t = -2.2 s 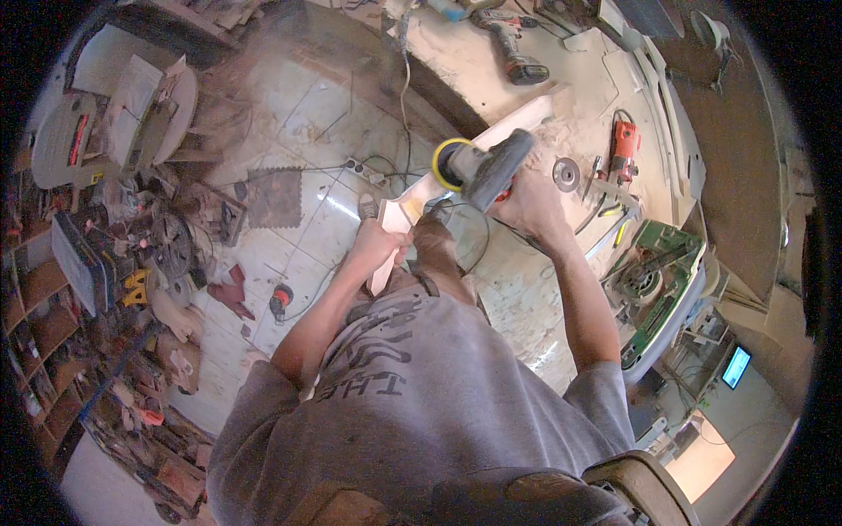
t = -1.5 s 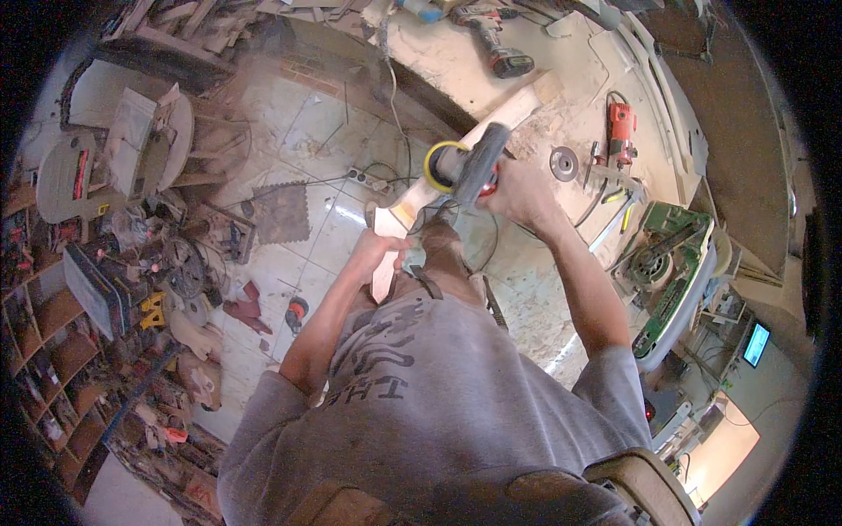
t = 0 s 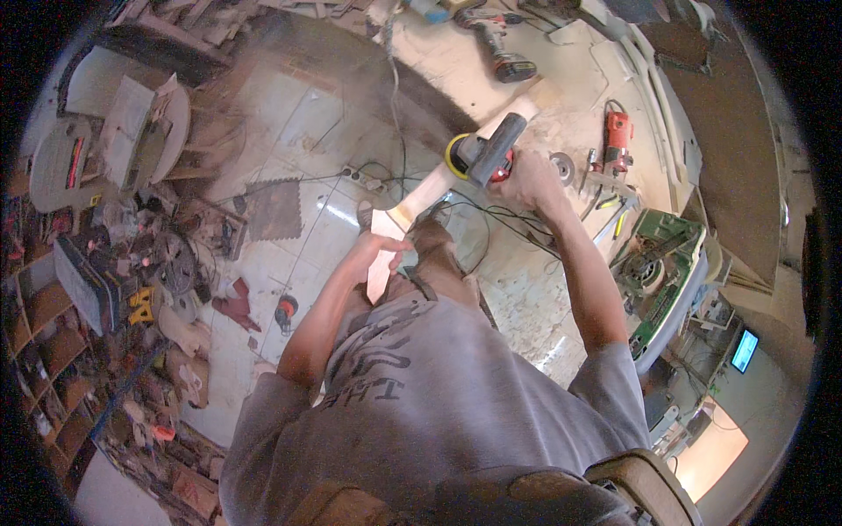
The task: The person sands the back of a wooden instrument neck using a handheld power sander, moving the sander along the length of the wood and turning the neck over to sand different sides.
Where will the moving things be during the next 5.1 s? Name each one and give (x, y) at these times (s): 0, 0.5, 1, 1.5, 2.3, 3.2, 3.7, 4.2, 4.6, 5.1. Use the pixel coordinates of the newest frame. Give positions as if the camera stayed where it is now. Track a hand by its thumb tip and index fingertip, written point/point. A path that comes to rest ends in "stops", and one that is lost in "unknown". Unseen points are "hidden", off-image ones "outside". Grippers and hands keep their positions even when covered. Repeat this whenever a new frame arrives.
wooden instrument neck: (445, 176) (447, 173) (452, 172) (447, 175) (458, 165) (449, 173) (450, 170) (435, 192) (435, 192) (440, 165)
red and gray power sander with yellow pad: (489, 159) (513, 139) (517, 143) (484, 163) (537, 118) (468, 202) (467, 200) (469, 177) (468, 160) (559, 206)
left hand: (405, 244)/(408, 246) (401, 246)/(406, 248) (400, 247)/(406, 250) (399, 246)/(406, 250) (400, 247)/(407, 250) (403, 247)/(410, 252) (406, 247)/(411, 250) (407, 246)/(412, 251) (407, 247)/(412, 249) (380, 217)/(383, 223)
right hand: (490, 185)/(513, 171) (511, 167)/(529, 156) (521, 170)/(539, 161) (491, 181)/(507, 171) (537, 145)/(556, 139) (482, 222)/(495, 196) (479, 222)/(491, 196) (477, 205)/(493, 185) (474, 184)/(495, 171) (548, 212)/(551, 200)

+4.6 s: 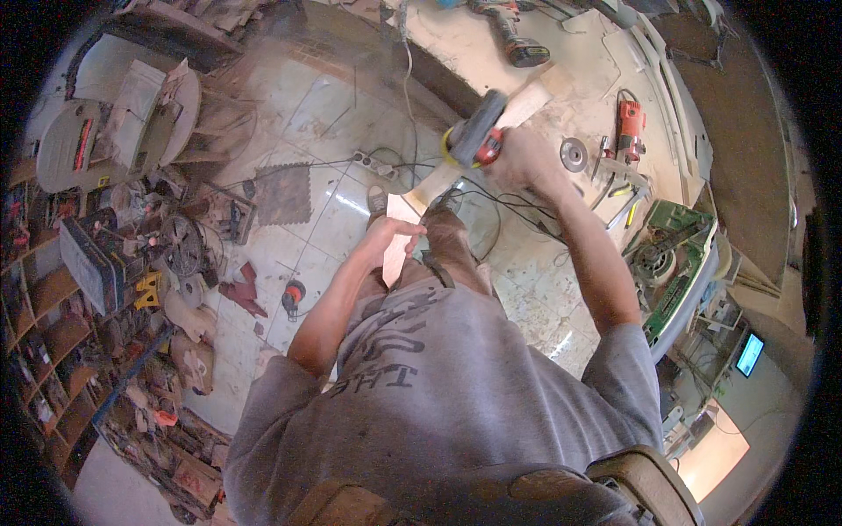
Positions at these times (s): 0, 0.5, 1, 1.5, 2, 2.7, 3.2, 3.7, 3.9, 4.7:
wooden instrument neck: (447, 172) (453, 147) (457, 122) (480, 115) (544, 84) outside (497, 19) (503, 31) (503, 40) (529, 91)
red and gray power sander with yellow pad: (482, 141) (572, 190) (561, 256) (577, 257) (579, 247) (580, 244) (577, 240) (583, 242) (585, 244) (584, 290)
left hand: (418, 227)/(423, 230) (391, 197)/(394, 205) (388, 148)/(353, 147) (426, 156)/(404, 146) (501, 109)/(495, 144) outside outside outside (462, 10)/(456, 11) (518, 95)/(514, 91)
right hand: (487, 164)/(508, 153) (561, 196)/(564, 184) (547, 267)/(552, 258) (561, 264)/(565, 256) (565, 256)/(569, 252) (563, 252)/(568, 247) (562, 250)/(568, 243) (567, 254)/(570, 247) (570, 254)/(573, 249) (565, 293)/(570, 290)

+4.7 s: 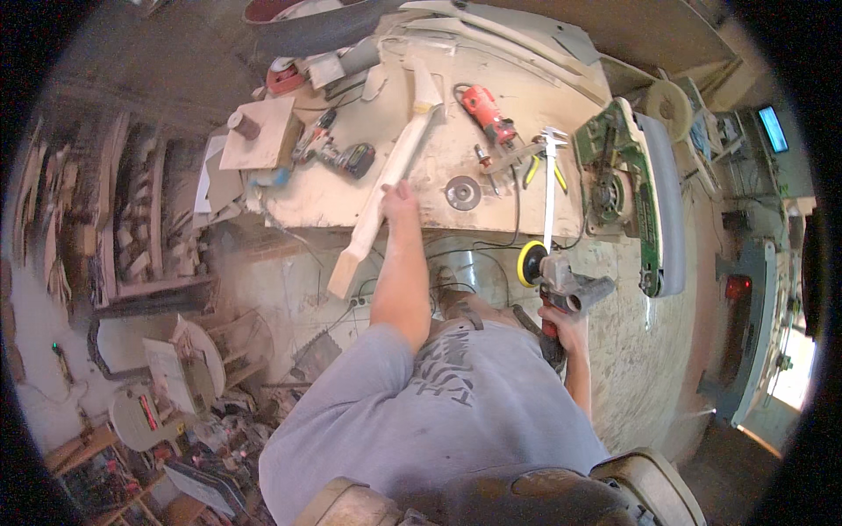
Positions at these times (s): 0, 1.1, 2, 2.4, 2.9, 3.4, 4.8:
wooden instrument neck: (396, 168) (399, 213) (391, 242) (392, 244) (394, 243) (397, 241) (394, 230)
red and gray power sander with yellow pad: (558, 292) (451, 281) (409, 235) (409, 237) (415, 225) (411, 225) (402, 257)
left hand: (390, 182)/(388, 180) (387, 313)/(371, 302) (391, 335)/(375, 321) (393, 338)/(378, 323) (397, 338)/(384, 323) (397, 337)/(377, 329) (400, 341)/(385, 326)
right hand: (541, 311)/(547, 301) (443, 305)/(460, 286) (419, 264)/(428, 237) (418, 265)/(430, 238) (423, 255)/(434, 228) (423, 257)/(438, 233) (418, 277)/(427, 249)

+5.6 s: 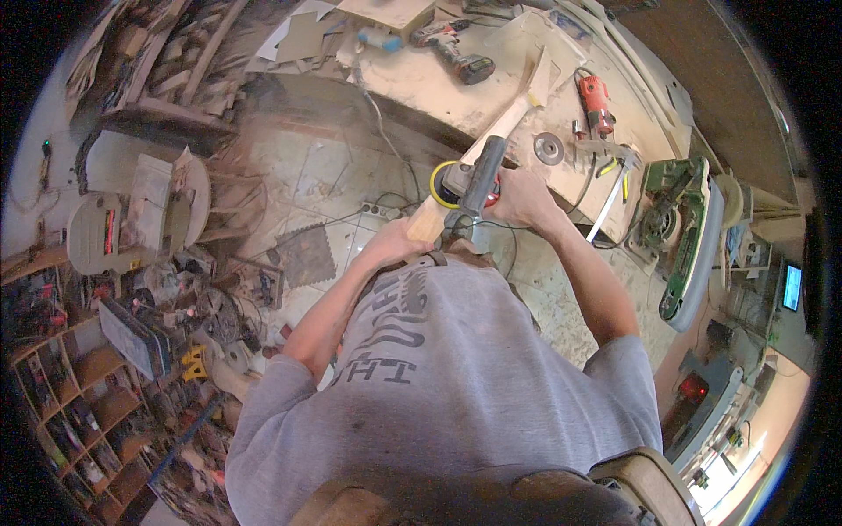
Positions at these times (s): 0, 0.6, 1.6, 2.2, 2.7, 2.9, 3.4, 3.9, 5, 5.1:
wooden instrument neck: (483, 145) (484, 145) (492, 143) (491, 149) (474, 143) (460, 145) (478, 145) (474, 148) stops
red and gray power sander with yellow pad: (478, 184) (503, 168) (504, 163) (535, 115) (481, 186) (477, 194) (501, 180) (514, 160) (520, 153) (524, 151)
left hand: (431, 250)/(421, 237) (431, 250)/(423, 239) (436, 251)/(416, 232) (430, 257)/(416, 236) (405, 251)/(399, 235) (399, 246)/(394, 233) (414, 249)/(399, 240) (414, 249)/(398, 244) (415, 251)/(395, 251) (413, 253)/(394, 251)
right hand: (487, 207)/(502, 184) (500, 198)/(511, 174) (505, 194)/(522, 175) (534, 148)/(547, 138) (479, 214)/(495, 210) (475, 216)/(490, 218) (504, 198)/(517, 186) (514, 176)/(526, 168) (515, 168)/(527, 167) (515, 168)/(527, 166)

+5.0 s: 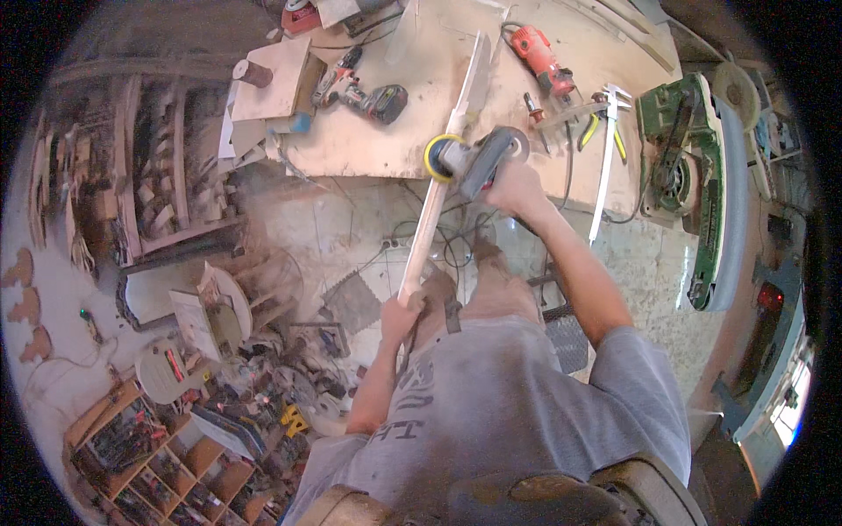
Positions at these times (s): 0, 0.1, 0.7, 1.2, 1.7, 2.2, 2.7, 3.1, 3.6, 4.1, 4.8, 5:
red and gray power sander with yellow pad: (482, 167) (484, 163) (484, 159) (487, 155) (486, 161) (483, 156) (471, 182) (473, 174) (462, 176) (459, 209) (454, 215) (453, 183)
left hand: (424, 300)/(408, 302) (423, 301)/(408, 303) (424, 306)/(409, 304) (428, 300)/(412, 303) (429, 305)/(414, 301) (426, 312)/(412, 309) (426, 312)/(412, 309) (433, 311)/(418, 305) (437, 309)/(425, 301) stops
right hand: (481, 189)/(496, 176) (480, 190)/(496, 176) (477, 187)/(495, 170) (489, 182)/(508, 171) (481, 186)/(498, 172) (478, 185)/(493, 172) (479, 198)/(494, 181) (481, 191)/(495, 168) (474, 193)/(489, 162) (475, 217)/(486, 190) (470, 221)/(478, 197) (470, 203)/(480, 181)

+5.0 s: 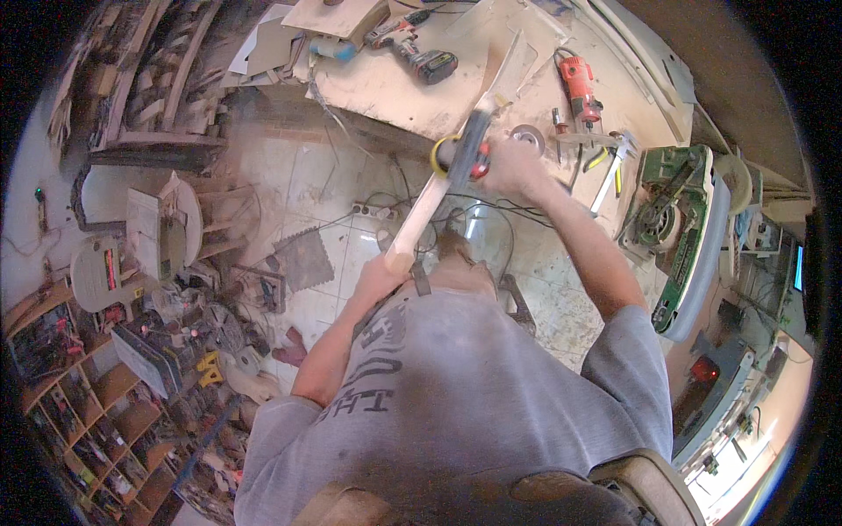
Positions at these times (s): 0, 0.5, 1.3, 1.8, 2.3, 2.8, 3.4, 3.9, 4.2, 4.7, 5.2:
red and gray power sander with yellow pad: (471, 154) (456, 183) (466, 156) (452, 209) (494, 158) (508, 136) (494, 147) (468, 191) (506, 117) (491, 150) (463, 202)
left hand: (410, 275)/(397, 263) (409, 271)/(396, 262) (412, 268)/(398, 263) (412, 271)/(397, 263) (419, 267)/(398, 266) (414, 256)/(394, 261) (410, 255)/(387, 255) (416, 279)/(400, 264) (420, 282)/(407, 267) (419, 285)/(407, 271) (417, 275)/(406, 265)
right hand: (482, 176)/(494, 162) (477, 198)/(488, 178) (482, 184)/(496, 167) (468, 224)/(485, 202) (497, 182)/(512, 163) (505, 166)/(519, 148) (499, 174)/(512, 158) (480, 205)/(493, 186) (510, 149)/(523, 137) (496, 178)/(510, 158) (476, 218)/(489, 193)

